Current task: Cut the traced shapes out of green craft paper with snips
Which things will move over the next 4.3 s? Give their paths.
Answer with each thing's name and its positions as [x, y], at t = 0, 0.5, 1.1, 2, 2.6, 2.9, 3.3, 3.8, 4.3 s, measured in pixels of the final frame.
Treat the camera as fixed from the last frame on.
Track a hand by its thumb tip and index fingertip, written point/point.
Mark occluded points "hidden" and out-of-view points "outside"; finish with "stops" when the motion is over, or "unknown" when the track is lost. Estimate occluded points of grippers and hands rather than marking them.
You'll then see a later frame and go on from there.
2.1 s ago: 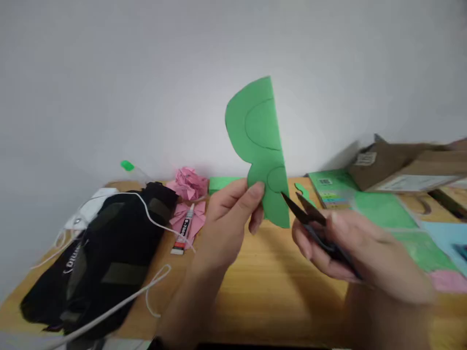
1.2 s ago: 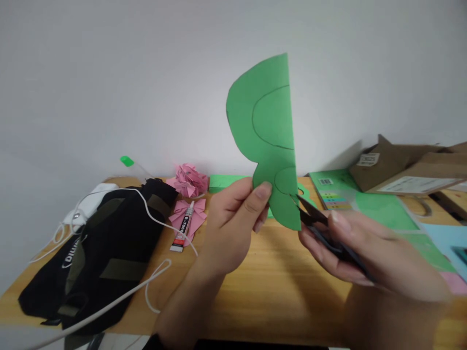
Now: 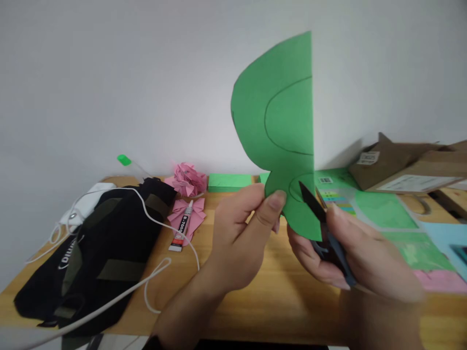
folded green paper with traced shapes: [285, 133] [288, 144] [293, 151] [294, 152] [292, 151] [289, 151] [286, 155] stops
black snips with blue-gray handles: [325, 231] [319, 220] [312, 209] [308, 207] [307, 205] [306, 205] stops
left hand: [281, 190]/[274, 235] [287, 189]/[275, 237] [287, 194]/[265, 239] stops

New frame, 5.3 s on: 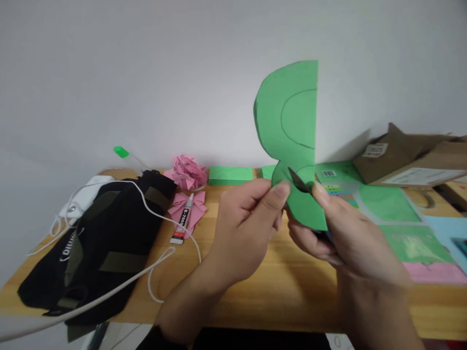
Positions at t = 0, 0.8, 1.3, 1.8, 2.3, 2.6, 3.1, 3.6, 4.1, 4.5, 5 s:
folded green paper with traced shapes: [291, 142] [287, 146] [287, 143] [285, 144] [282, 144] [280, 144] [279, 144] [261, 136] [316, 157] [320, 162] [295, 183]
black snips with blue-gray handles: [309, 192] [308, 193] [307, 193] [304, 192] [303, 191] [302, 190] [302, 192] [291, 217] [384, 188] [395, 190] [354, 188]
left hand: [291, 179]/[275, 229] [293, 179]/[282, 232] [292, 185]/[276, 233] [293, 187]/[282, 234] [290, 184]/[290, 232] [297, 183]/[292, 238] [298, 182]/[289, 235] [276, 172]/[268, 215] [312, 196]/[286, 232] [325, 205]/[301, 242] [297, 192]/[265, 232]
right hand: [313, 182]/[312, 248] [310, 184]/[315, 243] [309, 190]/[306, 247] [309, 189]/[305, 247] [304, 193]/[299, 247] [295, 197]/[296, 245] [297, 196]/[297, 246] [284, 190]/[279, 224] [333, 188]/[326, 196] [324, 197]/[363, 224] [305, 210]/[346, 223]

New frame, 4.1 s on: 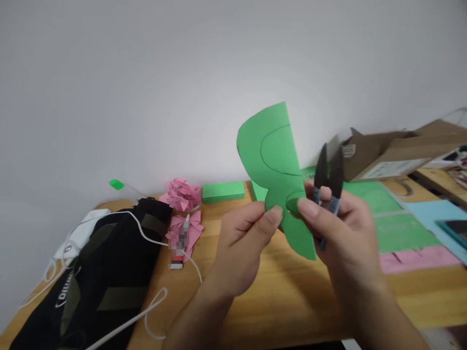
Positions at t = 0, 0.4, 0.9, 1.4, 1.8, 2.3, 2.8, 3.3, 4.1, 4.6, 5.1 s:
folded green paper with traced shapes: [278, 172] [283, 176] [268, 195] [265, 192] [225, 180] [229, 183] [239, 186] [240, 185] [245, 186] [244, 186] [241, 189]
black snips with blue-gray handles: [328, 192] [339, 191] [311, 193] [310, 190] [302, 213] [300, 231] [296, 238] [292, 237] [288, 227] [287, 229] [281, 232]
left hand: [279, 205]/[267, 240] [291, 211]/[280, 247] [269, 203]/[252, 242] [270, 199]/[249, 235] [235, 183]/[220, 219] [236, 185]/[231, 224] [237, 190]/[241, 233] [239, 188]/[241, 229] [247, 195]/[255, 240] [253, 199]/[249, 240] [247, 196]/[245, 238]
right hand: [291, 196]/[292, 203] [290, 204]/[324, 223] [277, 217]/[313, 223] [281, 209]/[307, 221] [305, 205]/[292, 244] [298, 205]/[284, 257] [282, 208]/[275, 250] [287, 215]/[268, 247] [283, 210]/[274, 243] [279, 207]/[276, 245] [279, 213]/[272, 248]

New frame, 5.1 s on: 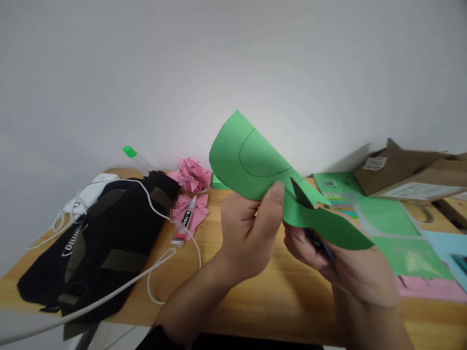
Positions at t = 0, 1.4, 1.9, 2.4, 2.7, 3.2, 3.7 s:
folded green paper with traced shapes: [277, 176] [275, 181] [272, 182] [271, 186] [273, 186] [275, 186] [281, 190]
black snips with blue-gray handles: [312, 230] [307, 233] [304, 234] [302, 236] [301, 236] [297, 238] [297, 239]
left hand: [285, 185]/[271, 229] [276, 188]/[274, 234] [276, 190]/[277, 236] [271, 195]/[282, 240] [270, 195]/[282, 246] [273, 190]/[281, 244] [275, 197]/[307, 208]
right hand: [313, 210]/[297, 246] [305, 220]/[297, 253] [305, 221]/[301, 256] [304, 221]/[305, 267] [302, 220]/[306, 260] [296, 218]/[301, 262] [294, 220]/[301, 264]

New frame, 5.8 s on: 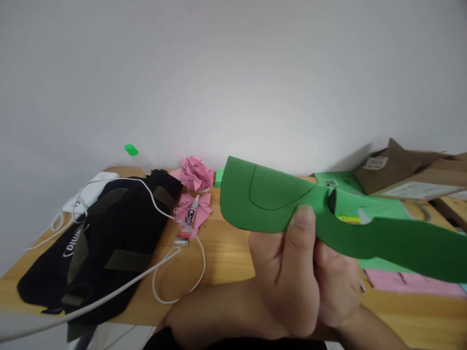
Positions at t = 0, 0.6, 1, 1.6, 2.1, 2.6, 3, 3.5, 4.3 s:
folded green paper with traced shapes: [312, 199] [264, 177] [276, 179] [289, 180] [297, 182] [296, 189] [302, 196] [304, 199] [309, 199]
black snips with blue-gray handles: [332, 204] [299, 238] [371, 174] [370, 182] [382, 173] [379, 179] [398, 199] [385, 187] [390, 185]
left hand: [301, 204]/[344, 201] [255, 179]/[289, 190] [280, 186]/[325, 182] [291, 184]/[324, 196] [290, 179]/[295, 192] [291, 174]/[290, 176] [296, 180]/[287, 192] [281, 183]/[288, 173] [276, 171]/[283, 172]
right hand: [258, 222]/[247, 197] [308, 231]/[282, 242] [371, 164]/[333, 178] [322, 177]/[324, 194] [341, 171]/[332, 190] [323, 183]/[336, 198] [330, 193]/[334, 205] [339, 181]/[330, 198] [342, 183]/[332, 203]

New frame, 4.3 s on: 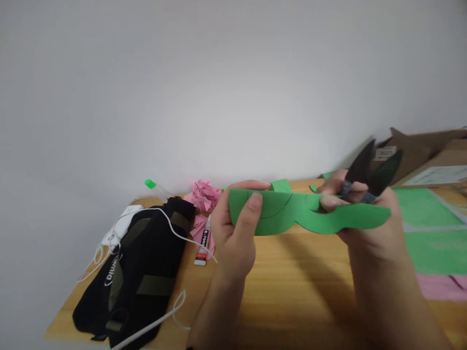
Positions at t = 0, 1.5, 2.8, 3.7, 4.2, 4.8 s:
folded green paper with traced shapes: [293, 209] [252, 189] [280, 196] [291, 201] [297, 203] [297, 204]
black snips with blue-gray handles: [363, 187] [326, 215] [311, 220] [315, 222] [320, 223] [321, 225]
left hand: [256, 190]/[266, 189] [219, 187]/[235, 208] [250, 182]/[254, 216] [252, 197]/[268, 229] [257, 205]/[275, 237] [255, 195]/[275, 237]
right hand: [320, 191]/[322, 209] [303, 211]/[296, 216] [312, 206]/[312, 245] [311, 197]/[317, 254] [321, 199]/[327, 252] [317, 204]/[325, 254]

